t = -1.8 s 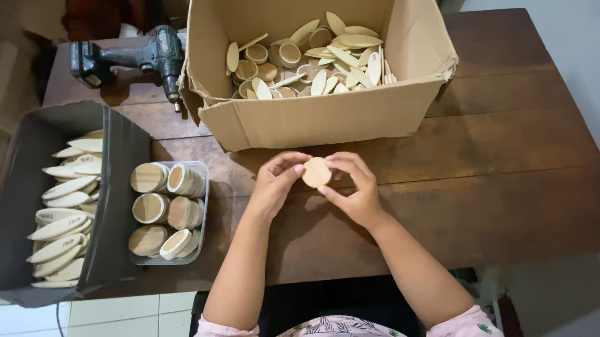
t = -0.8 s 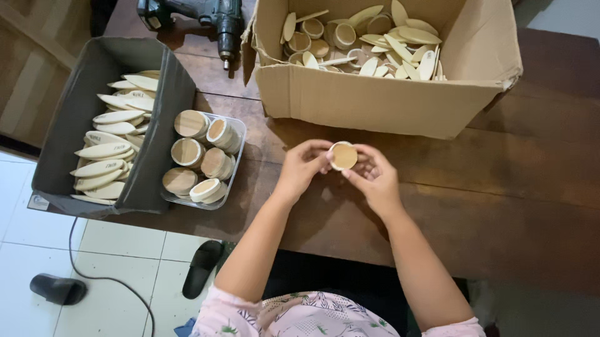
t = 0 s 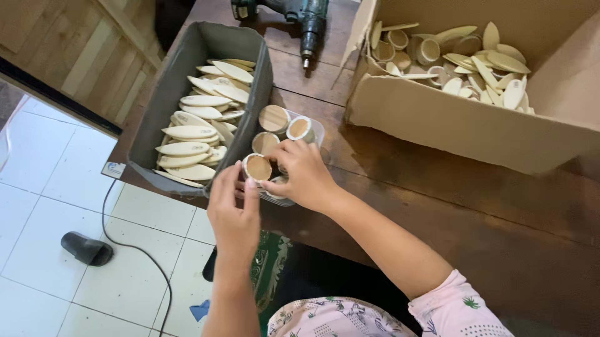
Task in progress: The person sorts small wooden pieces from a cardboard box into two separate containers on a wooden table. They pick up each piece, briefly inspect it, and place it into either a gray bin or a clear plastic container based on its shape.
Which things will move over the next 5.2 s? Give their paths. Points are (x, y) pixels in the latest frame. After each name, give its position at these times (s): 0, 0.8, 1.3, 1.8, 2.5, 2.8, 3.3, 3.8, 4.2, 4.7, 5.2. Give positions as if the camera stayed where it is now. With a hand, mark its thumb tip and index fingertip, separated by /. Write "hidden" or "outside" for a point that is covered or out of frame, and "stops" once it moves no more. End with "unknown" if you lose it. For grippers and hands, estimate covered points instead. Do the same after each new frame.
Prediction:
dark wooden disc with pale rim: hidden hidden hidden hidden hidden (467, 73) (539, 24) (449, 175) (433, 186) stops
left hand: (251, 181)/(242, 164) (267, 188)/(264, 171) (513, 76)/(519, 66) (450, 102)/(442, 102) (443, 94)/(433, 99) (452, 82)/(443, 85) (528, 28)/(537, 16) (438, 162)/(441, 156) (433, 173)/(434, 168) (426, 171)/(432, 166) (431, 170)/(438, 164)
right hand: (265, 183)/(268, 160) (279, 171)/(277, 159) (475, 89)/(472, 78) (467, 117)/(454, 100) (450, 119)/(451, 97) (460, 107)/(458, 97) (534, 42)/(538, 27) (462, 173)/(462, 163) (442, 183)/(441, 175) (433, 194)/(443, 171) (421, 200)/(445, 170)

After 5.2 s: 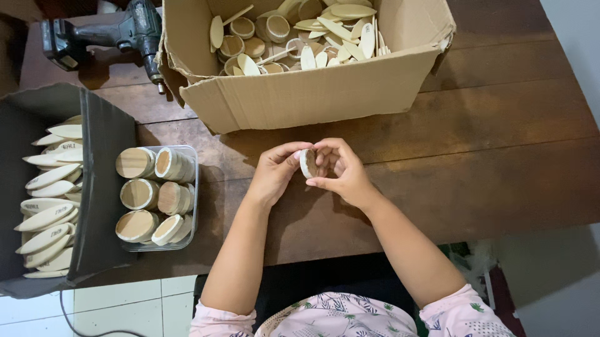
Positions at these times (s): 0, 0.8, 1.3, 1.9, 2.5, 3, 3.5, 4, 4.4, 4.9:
dark wooden disc with pale rim: (309, 164) (310, 161) (312, 157) (312, 160) (318, 160) (316, 154) (154, 193) (127, 193) (128, 194) (132, 194)
left hand: (304, 151)/(309, 141) (298, 149)/(308, 140) (297, 150)/(303, 137) (302, 152)/(307, 141) (305, 159)/(307, 150) (304, 156)/(301, 144) (136, 204)/(127, 194) (142, 198)/(110, 194) (144, 197)/(120, 195) (212, 147)/(219, 141)
right hand: (307, 183)/(317, 145) (307, 181)/(319, 141) (311, 177)/(324, 138) (304, 173)/(321, 144) (320, 159)/(323, 156) (313, 163)/(329, 139) (312, 202)/(312, 186) (326, 204)/(323, 198) (332, 200)/(328, 196) (348, 165)/(340, 163)

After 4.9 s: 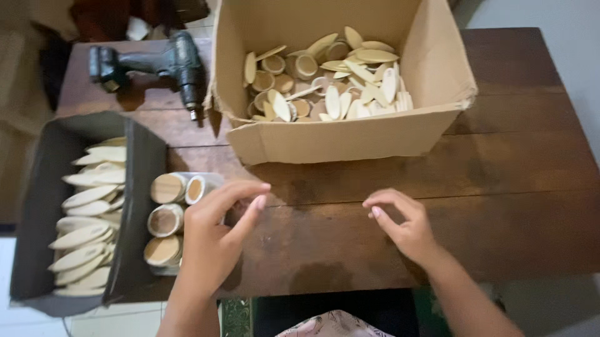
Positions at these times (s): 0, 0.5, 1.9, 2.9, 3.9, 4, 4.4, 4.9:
surfboard-shaped wooden piece with lettering: hidden hidden (365, 115) (342, 192) (334, 191) (335, 190) stops
left hand: (262, 198)/(268, 193) (339, 88)/(334, 87) (339, 112)/(341, 99) (324, 203)/(329, 193) (317, 194)/(315, 185) (316, 193)/(317, 185) (311, 188)/(313, 178) (311, 187)/(314, 177)
right hand: (374, 210)/(366, 207) (373, 81)/(370, 77) (389, 114)/(384, 104) (370, 182)/(364, 177) (358, 196)/(357, 188) (360, 194)/(359, 187) (367, 197)/(369, 192) (369, 197)/(371, 192)

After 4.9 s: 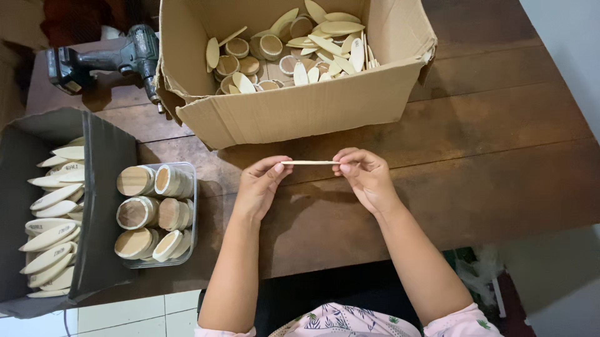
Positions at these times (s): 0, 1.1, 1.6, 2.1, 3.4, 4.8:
surfboard-shaped wooden piece with lettering: (310, 163) (314, 164) (295, 176) (28, 197) hidden hidden
left hand: (282, 165)/(285, 156) (287, 168)/(289, 157) (271, 180)/(270, 172) outside (268, 53)/(264, 55) (286, 26)/(289, 25)
right hand: (341, 167)/(342, 162) (344, 164)/(345, 159) (331, 178)/(331, 166) (299, 202)/(295, 201) (305, 79)/(300, 77) (304, 26)/(302, 23)

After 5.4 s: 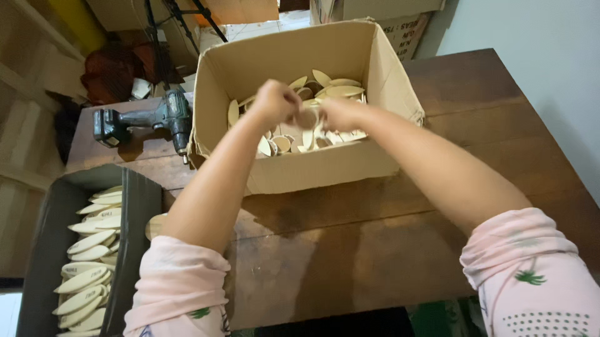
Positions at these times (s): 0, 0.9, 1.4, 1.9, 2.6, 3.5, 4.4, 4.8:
brown wooden disc with pale rim: (307, 118) (320, 218) (318, 217) (313, 225) (316, 222) (328, 216) (257, 251) (159, 229)
left hand: (294, 111)/(301, 108) (310, 216)/(311, 207) (303, 214)/(306, 205) (307, 215)/(311, 209) (304, 217)/(314, 207) (311, 219)/(318, 221) (236, 261)/(234, 253) (142, 243)/(141, 236)
right hand: (327, 132)/(318, 132) (331, 226)/(331, 213) (331, 223)/(330, 210) (312, 247)/(316, 230) (315, 241)/(328, 215) (334, 220)/(340, 216) (363, 256)/(363, 240) (378, 255)/(374, 249)

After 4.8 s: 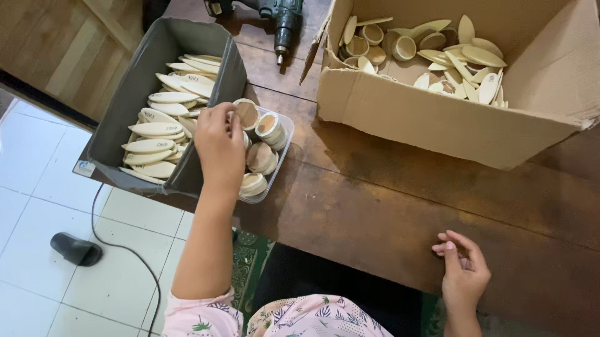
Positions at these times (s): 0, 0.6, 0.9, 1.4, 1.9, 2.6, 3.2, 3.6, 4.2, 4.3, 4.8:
surfboard-shaped wooden piece: hidden hidden hidden hidden (475, 45) (475, 39) (451, 141) (411, 173) (407, 178) (407, 178) (411, 172)
left hand: (235, 116)/(236, 109) (238, 115)/(234, 126) (324, 131)/(323, 121) (468, 72)/(472, 69) (448, 63)/(447, 65) (457, 50)/(459, 46) (424, 128)/(419, 124) (385, 166)/(390, 163) (388, 190)/(392, 177) (388, 190)/(393, 178) (381, 165)/(387, 160)
right hand: (451, 242)/(448, 234) (448, 241)/(443, 235) (442, 243)/(436, 237) (504, 85)/(498, 77) (466, 74)/(467, 68) (477, 63)/(482, 62) (480, 158)/(483, 142) (437, 184)/(439, 174) (433, 176)/(431, 168) (431, 176)/(428, 168) (442, 185)/(444, 177)

